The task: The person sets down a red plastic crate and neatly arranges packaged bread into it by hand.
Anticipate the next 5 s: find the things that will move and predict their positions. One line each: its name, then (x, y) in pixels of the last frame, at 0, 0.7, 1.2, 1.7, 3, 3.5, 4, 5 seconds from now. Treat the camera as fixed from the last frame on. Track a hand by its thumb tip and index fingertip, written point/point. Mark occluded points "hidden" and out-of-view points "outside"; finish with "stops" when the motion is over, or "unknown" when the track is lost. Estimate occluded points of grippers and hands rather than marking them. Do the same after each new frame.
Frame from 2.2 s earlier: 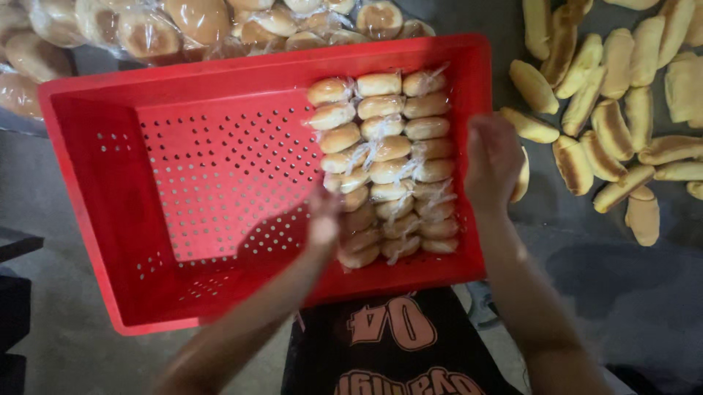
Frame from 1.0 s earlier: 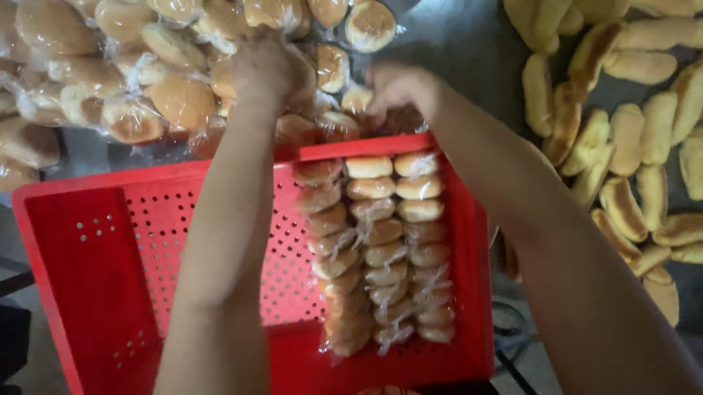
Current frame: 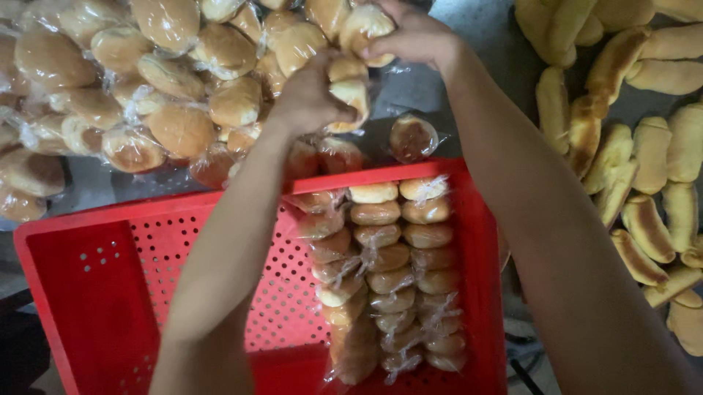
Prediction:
pair of wrapped buns: (347, 93) (279, 337) (302, 367) (312, 364) hidden hidden hidden (315, 371)
pair of wrapped buns: (368, 33) (387, 159) (292, 324) (299, 323) hidden hidden (309, 327) (309, 327)
pair of wrapped buns: hidden hidden hidden hidden (330, 5) outside outside (299, 290)
pair of wrapped buns: hidden hidden hidden hidden hidden hidden outside (267, 287)
left hand: (353, 122)/(337, 52) (287, 374)/(284, 312) (288, 364)/(272, 325) (308, 367)/(298, 318) (353, 40)/outside (374, 2)/outside (381, 14)/outside (308, 312)/(295, 273)
right hand: (366, 56)/(365, 9) (370, 209)/(366, 168) (312, 347)/(282, 331) (298, 351)/(284, 318) outside unknown

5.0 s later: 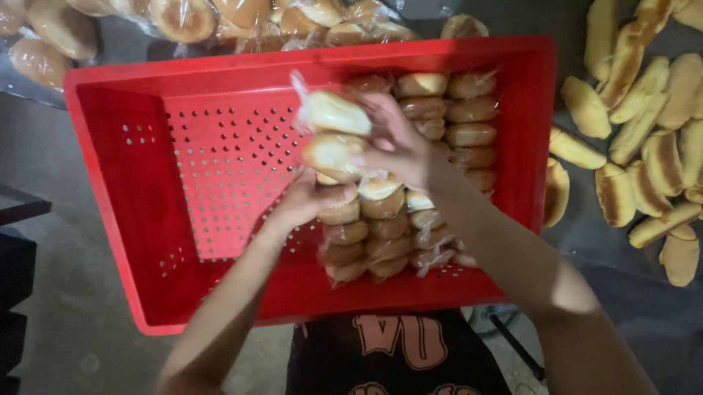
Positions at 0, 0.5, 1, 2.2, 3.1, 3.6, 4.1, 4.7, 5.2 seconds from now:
red plastic crate: (313, 181) (313, 181) (313, 181) (313, 181) (312, 179) (309, 164) (306, 167) stops
pair of wrapped buns: (334, 184) (329, 179) (330, 180) (330, 180) (345, 176) (342, 181) stops
pair of wrapped buns: (335, 134) (316, 127) (329, 126) stops
wrapped bun: hidden hidden outside (326, 95) stops
left hand: (348, 197)/(337, 159) (313, 155)/(275, 97) (324, 124)/(315, 103) (295, 131)/(277, 105) (340, 146)/(305, 115) (152, 176)/(95, 161) (107, 239)/(65, 229) (134, 225)/(101, 219) (146, 223)/(117, 210)
right hand: (353, 159)/(355, 99) (311, 140)/(318, 107) outside (462, 189)/(463, 175) (565, 225)/(606, 215) (537, 225)/(566, 216) (545, 200)/(547, 194) (519, 176)/(513, 179) (627, 204)/(621, 199)

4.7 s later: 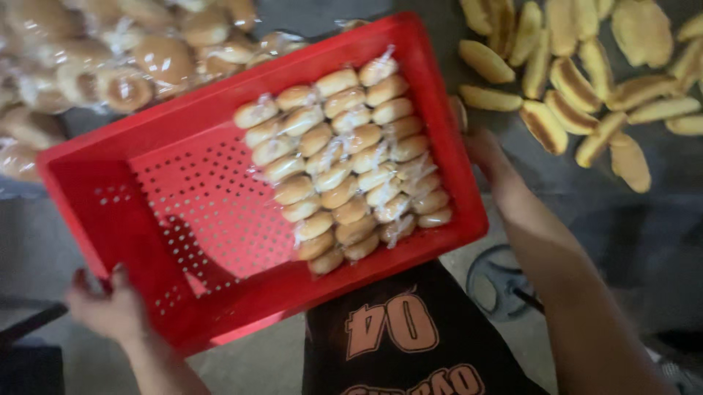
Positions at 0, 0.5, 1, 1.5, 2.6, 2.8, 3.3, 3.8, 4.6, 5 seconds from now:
red plastic crate: (269, 181) (264, 180) (288, 193) (398, 199) (392, 175) stops
pair of wrapped buns: hidden hidden hidden hidden (257, 84) (268, 92) (257, 100) (345, 228) (335, 240) (339, 233)
pair of wrapped buns: hidden hidden hidden hidden (351, 30) (351, 30) (351, 30) (351, 30) (355, 3) (354, 26)
left hand: (122, 270)/(92, 272) (130, 262)/(102, 258) (158, 294)/(143, 273) (313, 328)/(285, 288) (247, 107)/(244, 75) (276, 104)/(272, 78) (261, 108)/(257, 84) (325, 174)/(328, 141) (359, 6)/(364, 11) (346, 18)/(381, 36)
right hand: (451, 130)/(451, 136) (532, 116)/(528, 115) (470, 253)/(449, 245) (490, 225)/(521, 202) (479, 280)/(525, 289) (457, 278)/(500, 288) (329, 248)/(359, 223) (349, 241)/(368, 206) (346, 254)/(347, 236) (338, 242)/(339, 228)

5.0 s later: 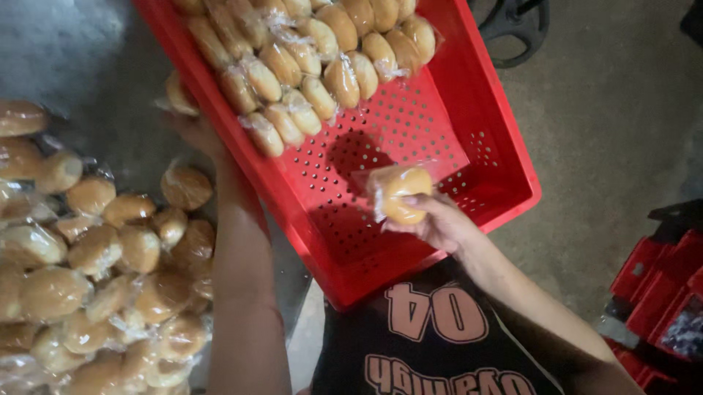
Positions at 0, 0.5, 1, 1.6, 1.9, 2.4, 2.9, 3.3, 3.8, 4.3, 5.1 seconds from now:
pair of wrapped buns: (401, 195) (405, 179) (437, 92) (429, 86) (436, 92) stops
pair of wrapped buns: (183, 93) (142, 137) (391, 109) stops
wrapped bun: (186, 187) (186, 187) (186, 187) (186, 187) (186, 187) (228, 185) (317, 204) (317, 210) (376, 168) (368, 137) (368, 136)
pair of wrapped buns: hidden hidden hidden hidden (150, 219) (150, 219) (149, 222) (140, 217) (308, 172) (334, 146) (334, 148)
left hand: (171, 101)/(202, 67) (170, 156)/(147, 140) (416, 136)/(386, 95) (401, 127)/(371, 98) (253, 143)/(240, 138) (252, 199)/(199, 174) (196, 226)/(119, 229) (172, 216)/(133, 206) (306, 174)/(260, 167) (346, 156)/(313, 148) (206, 215)/(184, 208)
right hand: (411, 201)/(396, 192) (410, 189)/(396, 178) (428, 124)/(451, 104) (431, 107)/(425, 102) (453, 138)/(447, 124) (321, 206)/(304, 179) (329, 211)/(312, 178) (328, 222)/(306, 194) (364, 182)/(358, 165) (371, 152)/(375, 139) (344, 193)/(322, 167)

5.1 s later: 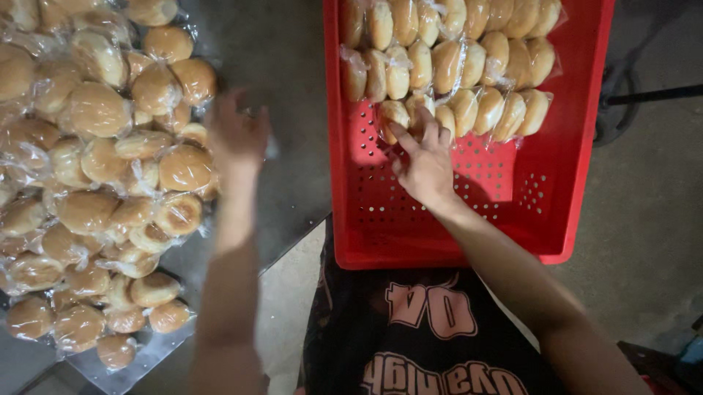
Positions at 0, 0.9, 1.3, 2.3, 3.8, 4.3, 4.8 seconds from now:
pair of wrapped buns: hidden (244, 165) (368, 175) (362, 123) stops
wrapped bun: hidden hidden (224, 179) (224, 179) (343, 206) (335, 218) (414, 201)
wrapped bun: (178, 213) (178, 213) (178, 213) (178, 213) (175, 227) (304, 207) (380, 207)
left hand: (266, 114)/(249, 97) (259, 186)/(236, 150) (384, 198)/(330, 162) (362, 120)/(357, 118) (190, 226)/(156, 227) (292, 229)/(268, 222) (185, 188)/(162, 162)
right hand: (396, 159)/(392, 124) (404, 161)/(399, 119) (409, 162)/(392, 136) (415, 160)/(416, 146) (339, 220)/(322, 196) (338, 235)/(314, 211) (433, 195)/(394, 182)

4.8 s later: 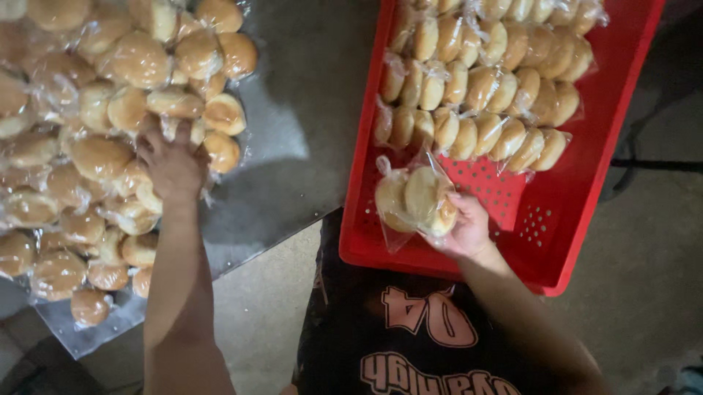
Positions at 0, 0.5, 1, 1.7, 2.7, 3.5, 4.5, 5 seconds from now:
wrapped bun: (431, 201) (504, 209) (542, 184) (533, 184) stops
wrapped bun: (398, 200) (474, 209) (518, 190) (507, 183) stops
pair of wrapped buns: (181, 132) (320, 155) (486, 183) (489, 179) (482, 175) stops
wrapped bun: (236, 55) (236, 55) (236, 55) (236, 55) (234, 47) (257, 39) (454, 160) (452, 166)
wrapped bun: hidden hidden hidden hidden hidden (211, 3) (231, 25) (239, 30)
left hand: (203, 150)/(187, 119) (321, 176)/(311, 145) (485, 201)/(474, 151) (492, 204)/(500, 161) (242, 66)/(202, 24) (289, 53)/(255, 18) (234, 45)/outside (254, 58)/(217, 17)
right hand: (453, 196)/(416, 178) (527, 205)/(492, 183) (554, 224)/(520, 211) (537, 194)/(514, 190) (475, 199)/(468, 182) (384, 190)/(398, 153) (417, 179)/(440, 149) (423, 180)/(426, 166)

